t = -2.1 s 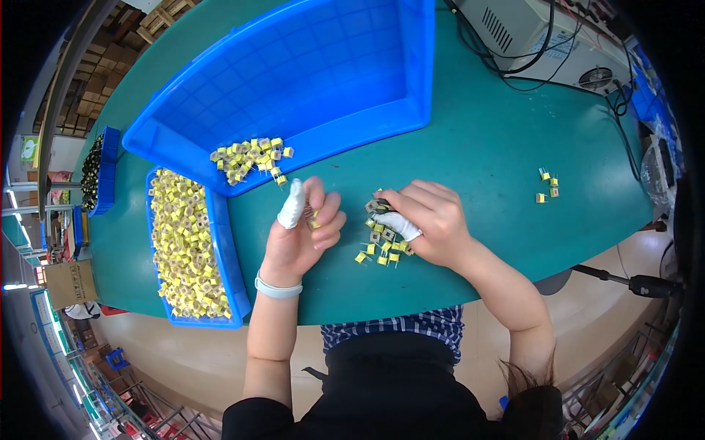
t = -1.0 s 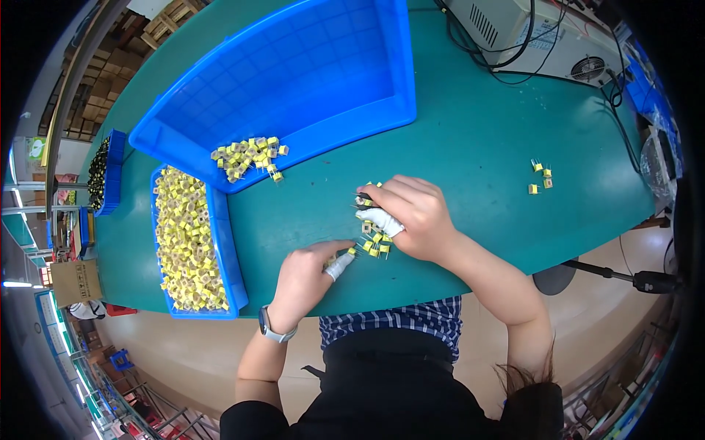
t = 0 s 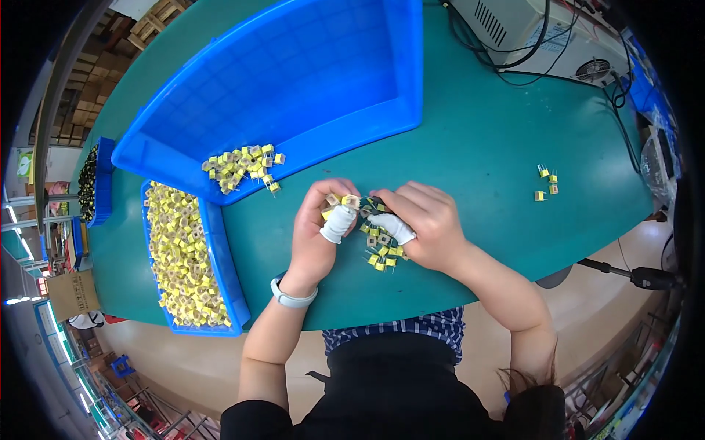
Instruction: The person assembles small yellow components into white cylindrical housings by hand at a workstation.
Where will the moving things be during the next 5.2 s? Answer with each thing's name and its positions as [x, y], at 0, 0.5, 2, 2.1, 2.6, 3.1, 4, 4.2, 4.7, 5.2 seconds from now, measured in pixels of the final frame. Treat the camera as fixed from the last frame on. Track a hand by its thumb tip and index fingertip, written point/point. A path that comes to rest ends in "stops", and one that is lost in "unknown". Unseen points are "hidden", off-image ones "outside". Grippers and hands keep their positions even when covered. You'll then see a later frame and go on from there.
black tweezers with yellow grip: [377, 205] [377, 208] [373, 215] [375, 209] [394, 177] [384, 179] [373, 179] [371, 183] [369, 206] [366, 213]
handful of small yellow components: [337, 203] [339, 207] [348, 223] [339, 221] [343, 242] [351, 261] [359, 253] [360, 251] [329, 228] [329, 234]
left hand: [352, 209]/[346, 192] [357, 212]/[352, 197] [340, 199]/[354, 206] [324, 194]/[350, 197] [371, 250]/[368, 241] [360, 266]/[364, 251] [359, 268]/[367, 247] [359, 264]/[361, 246] [325, 208]/[338, 192] [322, 216]/[330, 197]
right hand: [385, 220]/[379, 194] [389, 220]/[381, 198] [395, 224]/[378, 206] [394, 220]/[379, 201] [394, 190]/[393, 168] [385, 191]/[381, 169] [388, 196]/[373, 175] [387, 198]/[373, 178] [378, 216]/[371, 197] [376, 225]/[369, 205]

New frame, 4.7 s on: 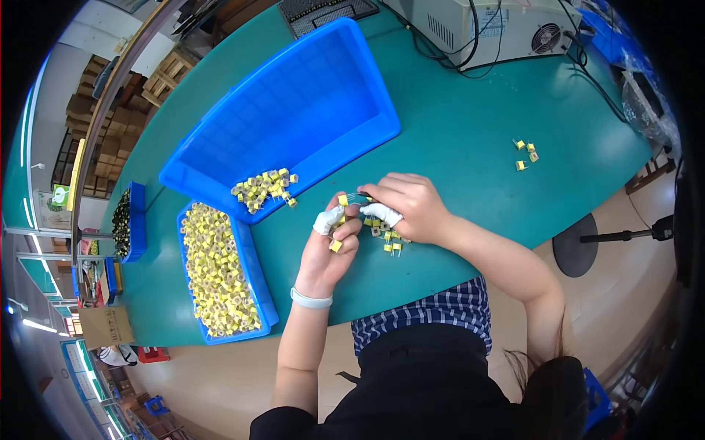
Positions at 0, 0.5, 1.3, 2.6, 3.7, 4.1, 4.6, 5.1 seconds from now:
handful of small yellow components: [338, 225] [338, 230] [339, 232] [332, 232] [333, 236] stops
left hand: [333, 209]/[342, 196] [331, 216]/[336, 199] [330, 219]/[336, 204] [328, 214]/[330, 196] [352, 219]/[348, 212] [353, 220]/[348, 215] stops
right hand: [376, 208]/[366, 192] [375, 216]/[366, 199] [376, 219]/[367, 204] [381, 211]/[369, 195] [384, 218]/[369, 206] [384, 217]/[368, 209] [387, 216]/[370, 206] [383, 216]/[372, 203]

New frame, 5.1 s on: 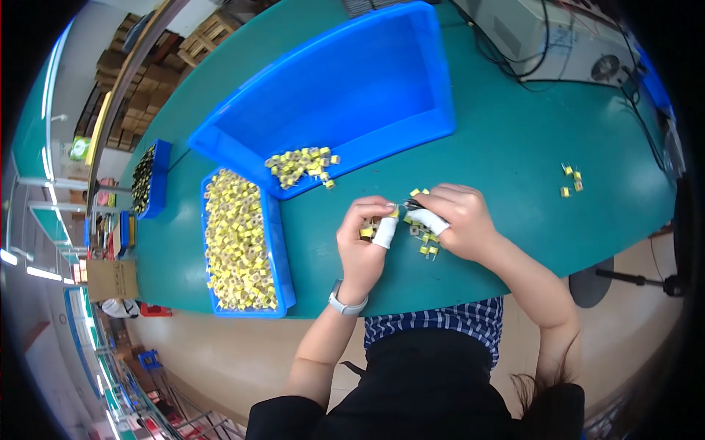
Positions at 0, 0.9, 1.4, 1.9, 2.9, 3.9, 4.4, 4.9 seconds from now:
black tweezers with yellow grip: [414, 205] [433, 178] [443, 166] [440, 160] [423, 162] [423, 198] [421, 200] [415, 204]
handful of small yellow components: [369, 230] [235, 189] hidden hidden hidden hidden hidden hidden
left hand: [396, 219]/[388, 212] [254, 193]/[245, 185] [239, 191]/[235, 177] [410, 226]/[413, 196] [393, 189]/[399, 180] [396, 201]/[397, 187] [379, 190]/[393, 193] [387, 192]/[398, 196]
right hand: [426, 216]/[418, 201] [431, 191]/[431, 176] [439, 177]/[436, 165] [436, 171]/[429, 165] [421, 177]/[416, 160] [422, 207]/[415, 187] [423, 207]/[416, 189] [429, 212]/[414, 197]

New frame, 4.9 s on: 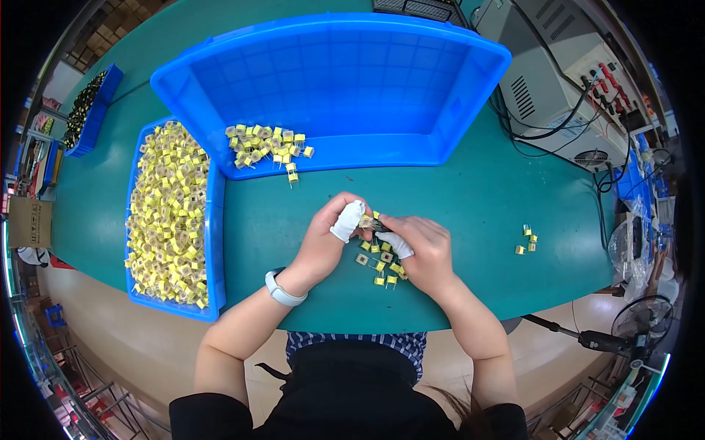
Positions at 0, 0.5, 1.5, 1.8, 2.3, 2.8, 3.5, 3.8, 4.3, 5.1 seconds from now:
black tweezers with yellow grip: [382, 227] [382, 226] [400, 220] [398, 222] [388, 224] [388, 224] [390, 225] [391, 226] [388, 228] [411, 214]
handful of small yellow components: [366, 221] [365, 222] [342, 217] [348, 209] [349, 211] [351, 213] [364, 218] [364, 219] [365, 223] [345, 216]
left hand: [359, 207]/[366, 213] [361, 211]/[367, 214] [364, 227]/[368, 213] [366, 225]/[367, 206] [369, 231]/[361, 211] [370, 232]/[364, 213] [361, 217]/[367, 214] [362, 218]/[369, 216] [362, 220]/[370, 220] [334, 206]/[353, 200]
right hand: [393, 237]/[384, 219] [394, 237]/[386, 219] [397, 229]/[394, 208] [392, 230]/[392, 210] [389, 233]/[388, 215] [391, 234]/[388, 217] [386, 236]/[389, 216] [387, 237]/[389, 216] [385, 239]/[385, 219] [399, 222]/[403, 206]

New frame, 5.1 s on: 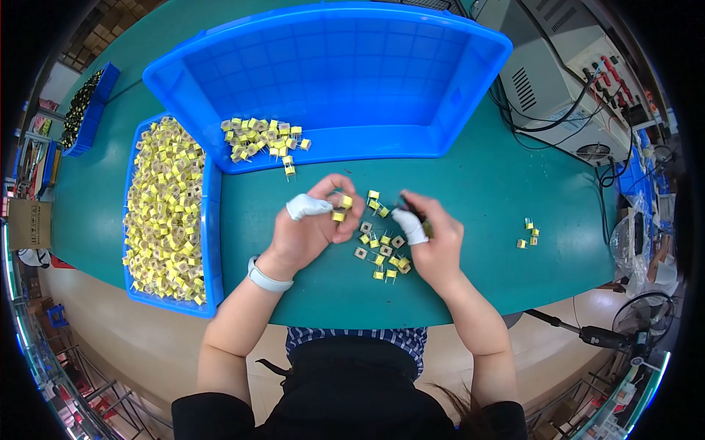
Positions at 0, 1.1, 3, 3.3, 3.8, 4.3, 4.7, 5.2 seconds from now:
black tweezers with yellow grip: [411, 207] [408, 204] [395, 216] [395, 217] [407, 210] [402, 209] stops
handful of small yellow components: [343, 209] [348, 206] [365, 211] [362, 212] [343, 206] [348, 211] [347, 210] [349, 195]
left hand: [331, 199]/[351, 193] [365, 212]/[364, 198] [364, 207]/[375, 209] [360, 201]/[374, 211] [365, 198]/[370, 189] [366, 215]/[370, 200] [375, 215]/[376, 198] [350, 194]/[360, 181]
right hand: [399, 215]/[403, 198] [398, 213]/[403, 193] [387, 227]/[390, 204] [387, 227]/[390, 206] [393, 219]/[400, 198] stops

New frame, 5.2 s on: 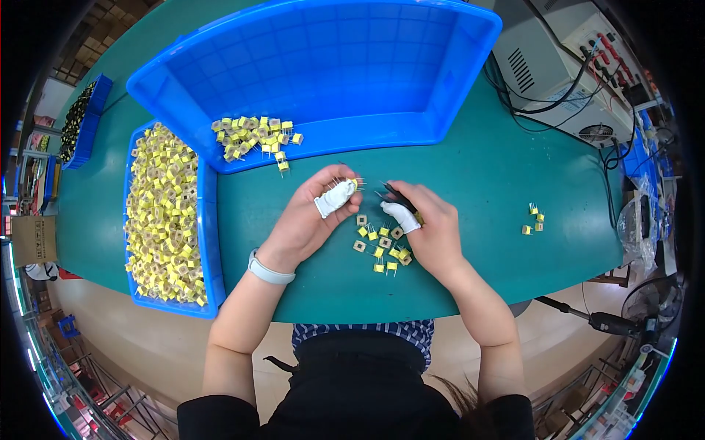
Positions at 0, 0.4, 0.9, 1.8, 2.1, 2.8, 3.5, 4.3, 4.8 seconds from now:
black tweezers with yellow grip: [397, 197] [395, 202] [392, 202] [390, 202] [387, 211] [389, 206] stops
handful of small yellow components: [344, 187] [349, 187] [352, 195] [353, 197] [346, 203] [340, 206] [337, 222] [334, 204] [335, 206]
left hand: [344, 186]/[355, 172] [346, 187]/[357, 174] [360, 199]/[367, 184] [362, 200]/[369, 189] [347, 184]/[364, 190] [338, 177]/[349, 194] [355, 227]/[359, 211] [360, 206]/[361, 191] [360, 210]/[362, 191]
right hand: [390, 209]/[393, 186] [388, 213]/[389, 190] [394, 211]/[391, 192] [393, 213]/[392, 194] stops

